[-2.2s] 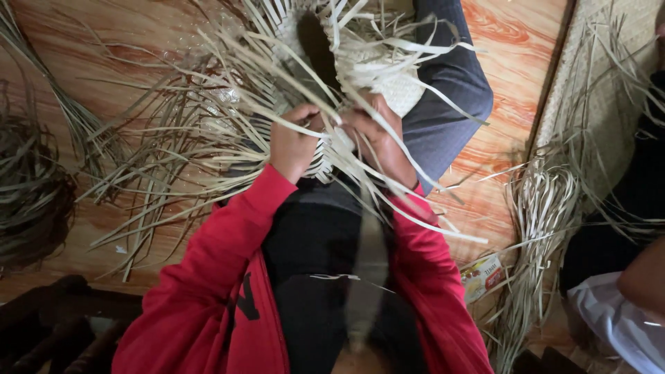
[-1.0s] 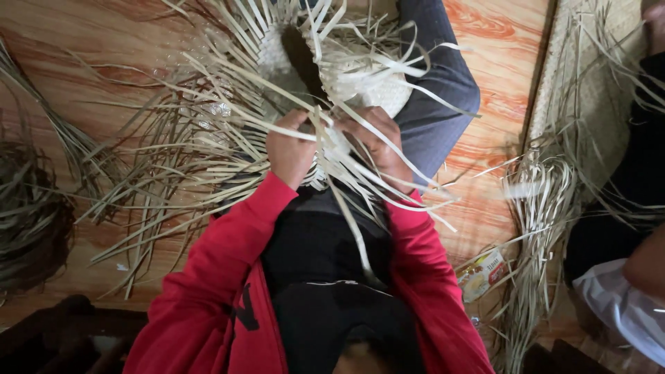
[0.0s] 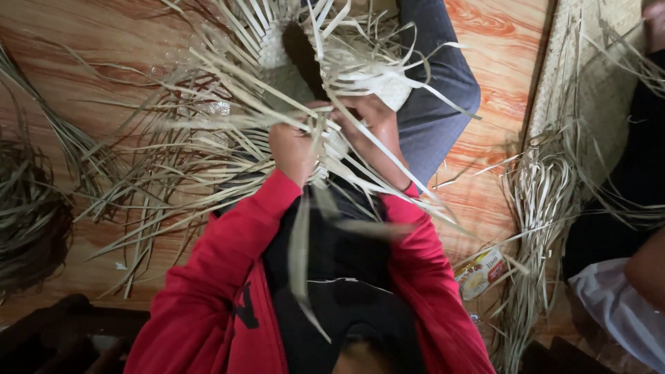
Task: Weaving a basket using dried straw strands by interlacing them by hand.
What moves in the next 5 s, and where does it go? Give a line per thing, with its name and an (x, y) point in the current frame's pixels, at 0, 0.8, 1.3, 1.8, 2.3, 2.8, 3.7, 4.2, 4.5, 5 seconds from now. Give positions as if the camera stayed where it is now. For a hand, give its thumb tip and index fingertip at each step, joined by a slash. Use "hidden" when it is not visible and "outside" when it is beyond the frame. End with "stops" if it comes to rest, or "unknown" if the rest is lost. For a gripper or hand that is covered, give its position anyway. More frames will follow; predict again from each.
left hand: (321, 113)/(319, 122) (321, 118)/(317, 115) (322, 131)/(317, 121) (326, 105)/(316, 109) (328, 113)/(319, 130) (330, 106)/(319, 112) (136, 194)/(95, 164) (306, 112)/(298, 117) (306, 116)/(301, 118) (310, 126)/(310, 126)
right hand: (333, 114)/(338, 113) (343, 130)/(344, 126) (347, 150)/(343, 133) (579, 235)/(583, 218) (337, 119)/(344, 121) (311, 153)/(304, 155) (351, 113)/(350, 103) (331, 118)/(331, 112) (321, 126)/(320, 111) (317, 129)/(312, 119)

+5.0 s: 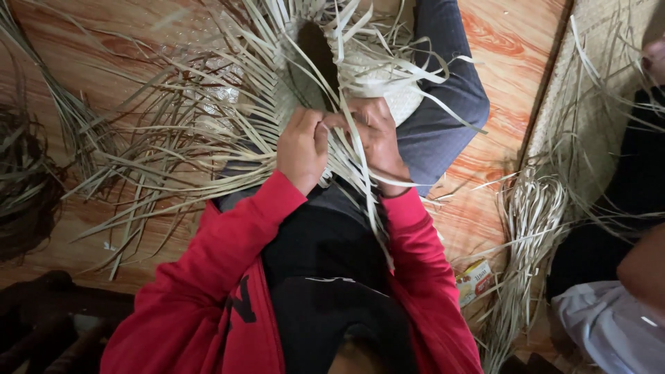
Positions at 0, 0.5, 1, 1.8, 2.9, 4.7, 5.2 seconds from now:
partly woven straw basket: (343, 88) (341, 89) (341, 89) (344, 83) (350, 85) (336, 149) (362, 123)
left hand: (323, 124)/(323, 124) (323, 123)/(328, 118) (324, 121)/(333, 112) (332, 108)/(331, 102) (332, 107)/(338, 104) (301, 194)/(299, 186) (302, 266)/(309, 264)
right hand: (331, 127)/(327, 117) (338, 131)/(338, 129) (341, 120)/(341, 111) (346, 98)/(344, 95) (358, 116)/(358, 115) (405, 177)/(433, 144) (463, 146)/(436, 116)

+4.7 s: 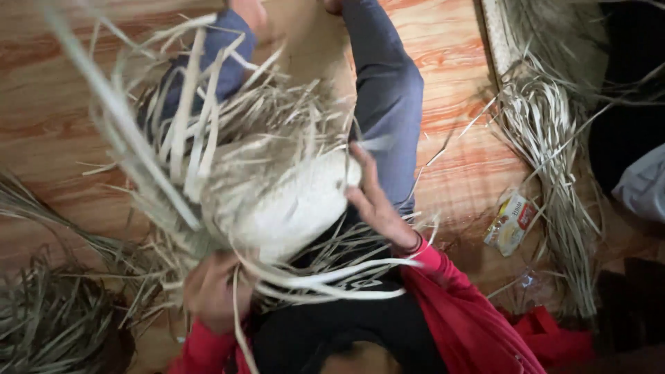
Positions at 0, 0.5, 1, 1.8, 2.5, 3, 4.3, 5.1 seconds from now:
partly woven straw basket: (265, 203) (261, 178) (225, 160) (279, 153) (228, 166) (229, 157) (234, 147) (225, 165)
left hand: (254, 257)/(246, 252) (264, 327)/(267, 324) (176, 225)/(171, 226) (254, 196)/(242, 211) (220, 180)/(230, 179) (222, 183)/(231, 186) (114, 275)/(76, 254) (217, 192)/(216, 196)
right hand: (345, 189)/(355, 146) (378, 135)/(341, 122) (311, 183)/(332, 158) (194, 157)/(177, 124) (267, 233)/(274, 235) (235, 184)/(251, 177) (225, 215)/(196, 169) (289, 112)/(273, 109)

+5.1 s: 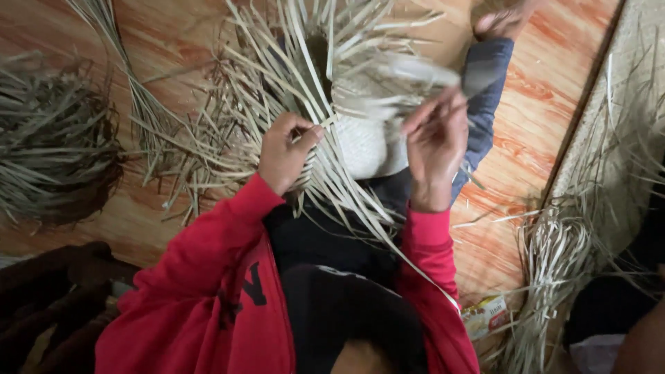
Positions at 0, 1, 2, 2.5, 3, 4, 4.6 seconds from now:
partly woven straw basket: (343, 114) (349, 116) (353, 117) (353, 109) (355, 114) (408, 113) (382, 124)
left hand: (320, 131)/(313, 134) (319, 145)/(326, 145) (335, 139)/(335, 132) (340, 137)/(336, 137) (346, 148)/(341, 139) (353, 141)/(347, 135) (346, 138)/(344, 140)
right hand: (443, 112)/(431, 100) (338, 142)/(326, 141) (337, 130)/(344, 126) (341, 155)/(344, 150) (343, 137)/(338, 129) (371, 182)/(364, 169) outside

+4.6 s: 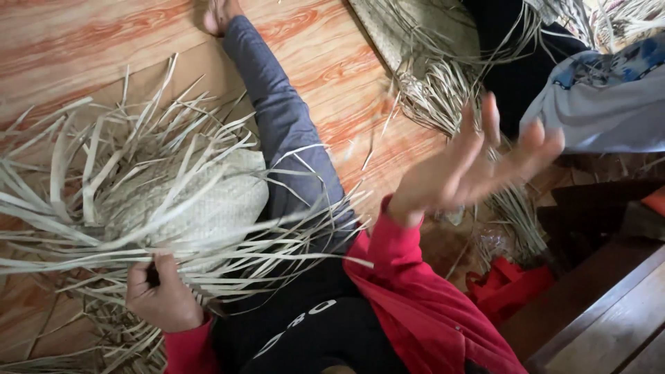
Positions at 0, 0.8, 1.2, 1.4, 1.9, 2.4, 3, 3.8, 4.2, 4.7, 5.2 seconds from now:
partly woven straw basket: (177, 213) (142, 229) (142, 231) (137, 233) (137, 232) (137, 231) (141, 229) (127, 227) (124, 233) (134, 228) (134, 230)
left hand: (162, 256)/(165, 257) (161, 252)/(154, 254) (161, 247)/(160, 253) (156, 251)/(153, 250) (165, 248)/(155, 243) (151, 249)/(155, 252) (152, 248)/(158, 247) (143, 231)/(149, 227) (200, 286)/(200, 294) (143, 244)/(141, 257) (147, 253)/(153, 253)
right hand: (473, 122)/(525, 127) (163, 256)/(156, 247) (159, 252)/(165, 244) (158, 239)/(157, 239) (152, 251)/(149, 245) (147, 268)/(153, 260) (144, 262)/(156, 243) outside (143, 243)/(131, 238) (150, 240)/(140, 241) (158, 250)/(144, 256)

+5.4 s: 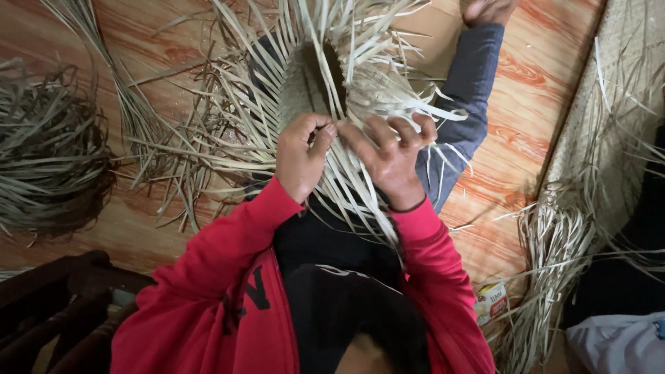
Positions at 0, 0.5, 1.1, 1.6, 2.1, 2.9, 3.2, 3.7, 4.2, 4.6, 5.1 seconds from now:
left hand: (330, 127)/(334, 128) (329, 134)/(334, 133) (333, 131)/(336, 125) (333, 132)/(337, 122) (334, 131)/(338, 123) (341, 130)/(342, 129) (332, 124)/(334, 128) (301, 157)/(308, 123) (233, 148)/(242, 109) (328, 127)/(321, 125) (332, 133)/(337, 126)
right hand: (345, 131)/(337, 128) (329, 128)/(332, 117) (342, 144)/(339, 136) (343, 119)/(344, 114) (354, 150)/(348, 148) (365, 131)/(366, 135) (341, 143)/(340, 147) (325, 165)/(326, 149) (319, 160)/(340, 129) (319, 166)/(342, 146) (344, 136)/(346, 122)

